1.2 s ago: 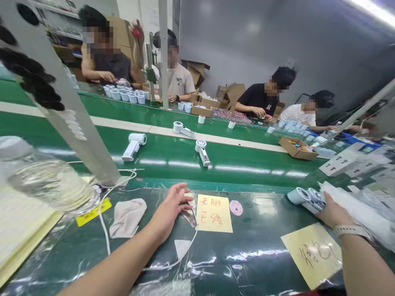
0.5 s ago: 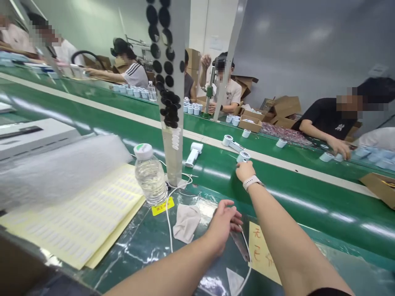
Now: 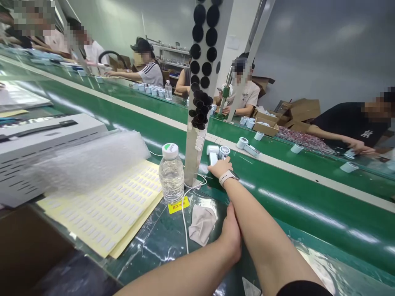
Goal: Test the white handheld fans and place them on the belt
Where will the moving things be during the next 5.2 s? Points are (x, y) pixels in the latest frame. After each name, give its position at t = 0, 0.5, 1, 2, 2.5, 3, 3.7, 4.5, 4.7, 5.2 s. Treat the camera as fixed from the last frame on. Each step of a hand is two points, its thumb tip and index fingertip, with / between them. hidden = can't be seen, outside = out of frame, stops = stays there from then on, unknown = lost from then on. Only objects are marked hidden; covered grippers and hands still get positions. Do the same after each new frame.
white handheld fan: (224, 155) (287, 223) (322, 232) (335, 241) (310, 231) (367, 255) (392, 267) outside hidden outside
white handheld fan: (213, 155) (247, 210) (261, 207) (262, 211) (252, 208) (278, 222) (299, 236) (275, 214) (283, 218) (289, 220)
white charging cable: (186, 238) (186, 238) outside outside outside outside outside stops
left hand: (236, 202)/(245, 207) (243, 193)/(252, 200) (245, 188)/(255, 200) (241, 193)/(251, 207) (232, 186)/(246, 204) (249, 207)/(259, 215) (288, 242)/(277, 222) (272, 226)/(262, 209) (279, 232)/(268, 211) (284, 238)/(270, 214)
right hand: (209, 168)/(218, 166) (261, 223)/(255, 228) (261, 228)/(260, 227) (262, 249)/(257, 261) (265, 249)/(258, 261) (266, 240)/(261, 257) (276, 235)/(266, 217) (288, 234)/(286, 224) (290, 239)/(287, 226) (290, 237)/(287, 223)

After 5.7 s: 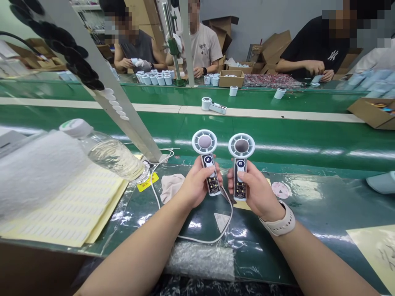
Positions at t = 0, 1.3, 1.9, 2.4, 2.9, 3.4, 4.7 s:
white handheld fan: (240, 164) (243, 164) (243, 164) (247, 171) (249, 165) (250, 166) (331, 180)
white handheld fan: (208, 160) (213, 162) (218, 162) (212, 169) (219, 166) (224, 167) (190, 178)
left hand: (219, 168)/(215, 158) (219, 162)/(212, 162) (213, 162)/(211, 158) (219, 165)/(221, 170) (219, 169)/(220, 158) (222, 174)/(214, 162) (211, 182)/(203, 176)
right hand: (235, 170)/(234, 163) (241, 163)/(240, 166) (250, 157)/(237, 159) (250, 161)/(241, 167) (258, 157)/(246, 156) (252, 158)/(244, 154) (294, 179)/(296, 172)

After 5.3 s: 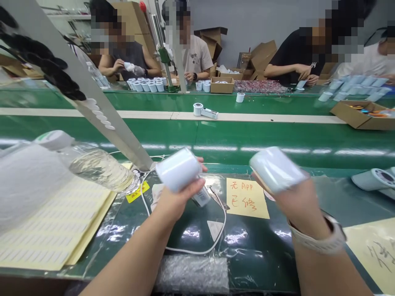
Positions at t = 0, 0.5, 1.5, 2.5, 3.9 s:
white handheld fan: (278, 171) hidden hidden (234, 191) (227, 185)
white handheld fan: (183, 174) (175, 182) (198, 180) (190, 188) (201, 181)
left hand: (203, 184)/(201, 171) (207, 188)/(200, 179) (207, 172)/(209, 175) (167, 170)/(199, 184) (193, 159)/(209, 170)

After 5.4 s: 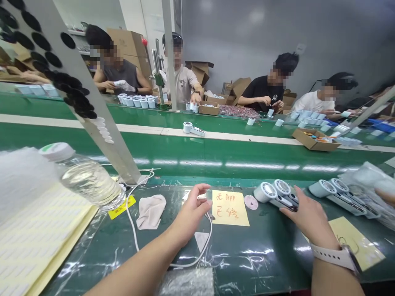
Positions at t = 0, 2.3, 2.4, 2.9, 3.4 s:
white handheld fan: (286, 193) (317, 217) stops
white handheld fan: (272, 197) (261, 212) (263, 221) (211, 214) (190, 226)
bubble wrap bag: hidden (152, 202) (167, 200) (168, 198) (154, 206)
left hand: (210, 201)/(208, 191) (188, 229)/(180, 231) (191, 235)/(190, 232) (192, 224)/(198, 222) (174, 203)/(180, 196)
right hand: (281, 204)/(288, 187) (265, 223)/(265, 215) (269, 230)/(268, 219) (216, 239)/(216, 231) (200, 245)/(197, 229)

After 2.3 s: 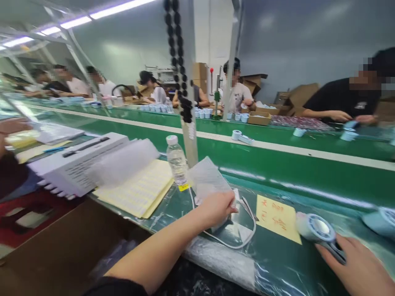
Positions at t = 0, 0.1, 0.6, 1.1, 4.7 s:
white handheld fan: (320, 234) (323, 246) (255, 208) (234, 211) hidden
bubble wrap bag: (210, 181) (218, 184) (218, 183) (209, 183) hidden
left hand: (235, 211)/(228, 209) (236, 218)/(235, 215) (238, 209)/(243, 210) (227, 185)/(232, 182) (83, 164)/(79, 164)
right hand: (325, 247)/(327, 240) (331, 257)/(331, 246) (260, 228)/(260, 224) (244, 228)/(241, 216) unknown

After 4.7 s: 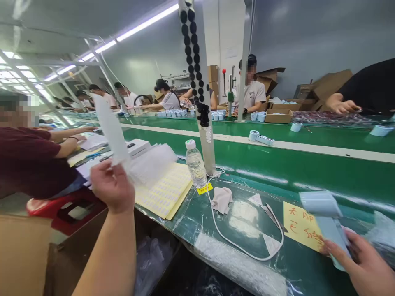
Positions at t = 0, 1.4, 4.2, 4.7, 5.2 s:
white handheld fan: hidden (258, 211) outside stops
white handheld fan: outside outside outside hidden (371, 215)
bubble wrap bag: (112, 132) (227, 182) outside stops
left hand: (116, 167)/(113, 167) (273, 215)/(280, 219) unknown

